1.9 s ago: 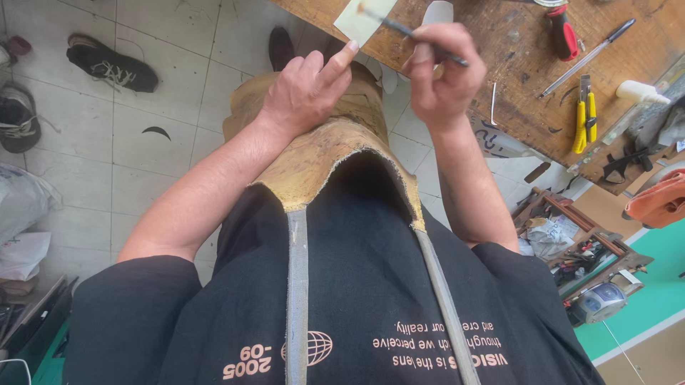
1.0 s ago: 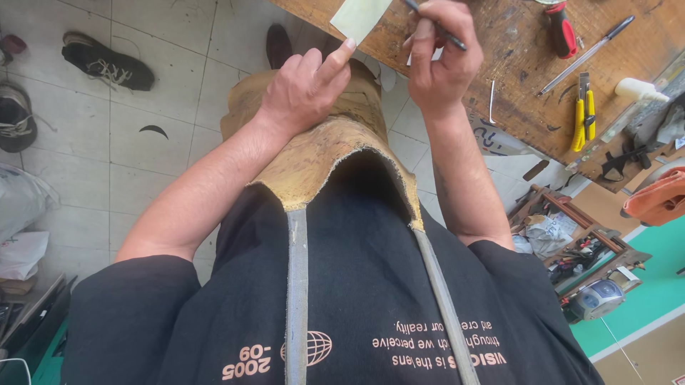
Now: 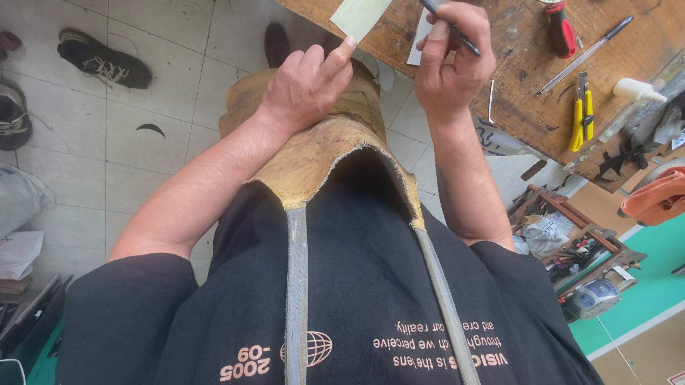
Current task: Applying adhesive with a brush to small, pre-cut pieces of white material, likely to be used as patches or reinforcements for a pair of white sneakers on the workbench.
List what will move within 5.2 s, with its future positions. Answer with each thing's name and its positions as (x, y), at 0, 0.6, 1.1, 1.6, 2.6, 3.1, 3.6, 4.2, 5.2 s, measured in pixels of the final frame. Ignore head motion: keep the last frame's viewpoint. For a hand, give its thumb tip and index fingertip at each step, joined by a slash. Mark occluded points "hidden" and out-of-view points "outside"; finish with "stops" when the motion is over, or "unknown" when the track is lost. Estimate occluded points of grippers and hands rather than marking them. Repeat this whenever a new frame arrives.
thin black glue brush: (437, 14) (390, 46) (408, 46) (416, 35) hidden hidden hidden (415, 50) (413, 56)
right hand: (446, 20)/(438, 14) (401, 51)/(393, 48) (416, 50)/(408, 50) (431, 39)/(423, 36) outside/(647, 9) unknown

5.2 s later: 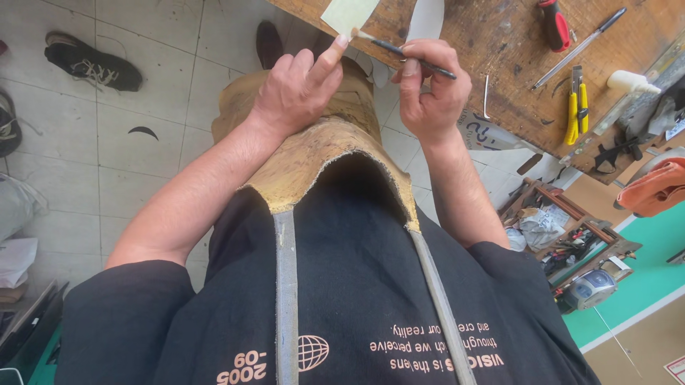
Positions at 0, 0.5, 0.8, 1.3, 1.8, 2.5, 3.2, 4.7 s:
thin black glue brush: (404, 53) (404, 40) (405, 44) (431, 22) (417, 29) (404, 31) (520, 94) (523, 79)
white patch: (426, 21) (426, 21) (426, 21) (426, 21) (426, 21) (426, 21) (426, 21) (375, 77)
left hand: (320, 65)/(325, 70) (320, 64)/(326, 68) (320, 65)/(327, 66) (320, 63)/(326, 67) (321, 63)/(328, 64) (321, 63)/(326, 66) (318, 75)/(348, 69) (356, 79)/(360, 67)
right hand: (414, 59)/(406, 54) (414, 51)/(404, 45) (418, 52)/(411, 45) (442, 32)/(437, 21) (431, 40)/(422, 30) (409, 41)/(403, 35) (539, 69)/(533, 90) (397, 82)/(396, 79)

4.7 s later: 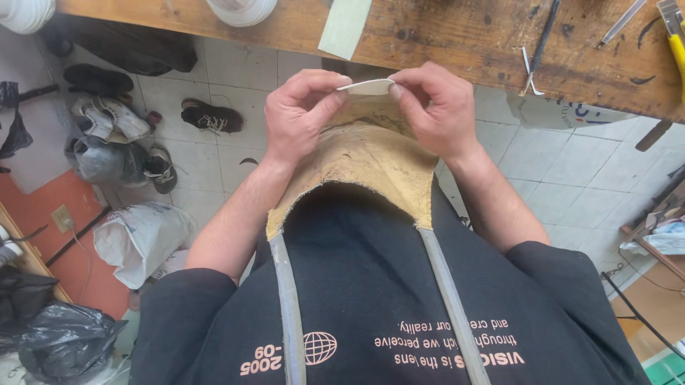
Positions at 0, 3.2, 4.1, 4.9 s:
white patch: (366, 87) (353, 45) (347, 84) (348, 101)
left hand: (346, 93)/(344, 83) (339, 61)/(356, 49) (336, 81)/(336, 70) (339, 105)/(340, 101)
right hand: (393, 84)/(393, 82) outside/(403, 24) (353, 69)/(354, 68) (345, 87)/(348, 67)

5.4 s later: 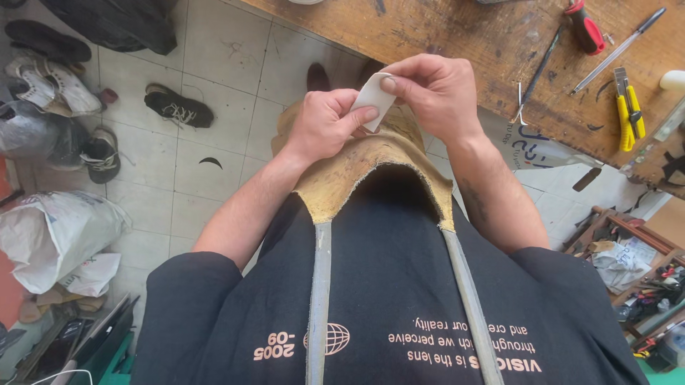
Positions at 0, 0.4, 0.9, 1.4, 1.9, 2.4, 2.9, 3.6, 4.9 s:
white patch: (374, 101) (379, 114) (383, 103) (382, 101) (372, 104) (390, 98) (379, 93) (377, 88) (384, 105)
left hand: (377, 113)/(375, 114) (386, 111)/(373, 124) (384, 106)/(392, 106) (382, 110)/(387, 111) (382, 108)/(384, 84) (381, 98)/(379, 88) (366, 86)/(373, 77) (364, 97)/(373, 81) (368, 107)/(375, 90)
right hand: (380, 82)/(381, 75) (376, 95)/(378, 94) (393, 83)/(396, 80) (390, 84)/(393, 78) (390, 101)/(396, 93) (391, 99)/(397, 92) (391, 92)/(393, 89) (417, 67)/(397, 59) (384, 106)/(389, 99)

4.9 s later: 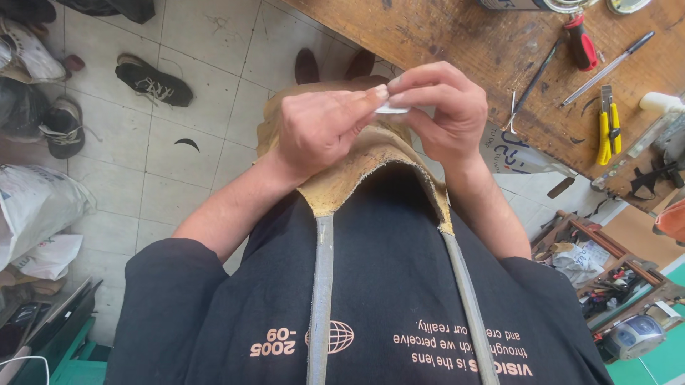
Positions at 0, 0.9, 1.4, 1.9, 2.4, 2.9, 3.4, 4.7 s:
white patch: (390, 108) (396, 110) (379, 100) (384, 89) (413, 91) (383, 23) outside outside
white patch: hidden hidden hidden hidden hidden outside (361, 28) (256, 2)
left hand: (372, 108)/(381, 92) (384, 113)/(388, 98) (380, 107)/(380, 98) (385, 94)/(386, 83) outside outside (350, 31)/(360, 16) (265, 7)/(267, 9)
right hand: (389, 109)/(394, 102) (400, 109)/(401, 102) (399, 80)/(399, 79) (419, 76)/(408, 61) (457, 68)/(445, 63) outside (356, 29)/outside (270, 4)/outside

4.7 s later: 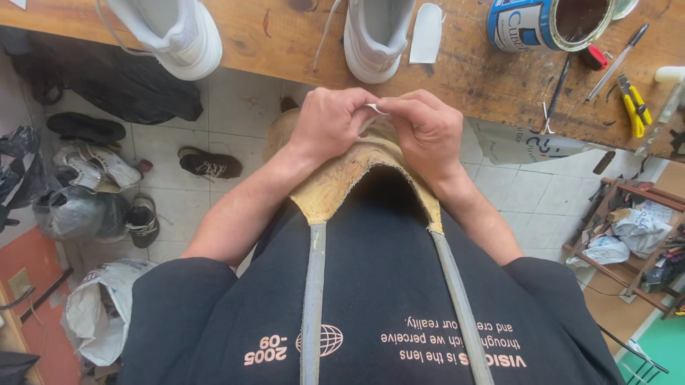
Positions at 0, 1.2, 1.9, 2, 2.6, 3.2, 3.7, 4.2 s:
white patch: (374, 109) (460, 100) (486, 88) (490, 83) (469, 56) outside hidden hidden
white patch: (18, 3) (18, 3) (18, 3) (18, 3) (18, 3) (18, 3) outside outside
left hand: (377, 109)/(377, 109) (421, 114)/(434, 82) (476, 97)/(449, 21) (463, 102)/(434, 30) (449, 92)/(450, 66) (233, 62)/(248, 69) outside outside
right hand: (386, 108)/(378, 107) (473, 101)/(479, 92) (491, 86)/(494, 67) (493, 82)/(501, 63) (480, 53)/(473, 46) outside outside outside

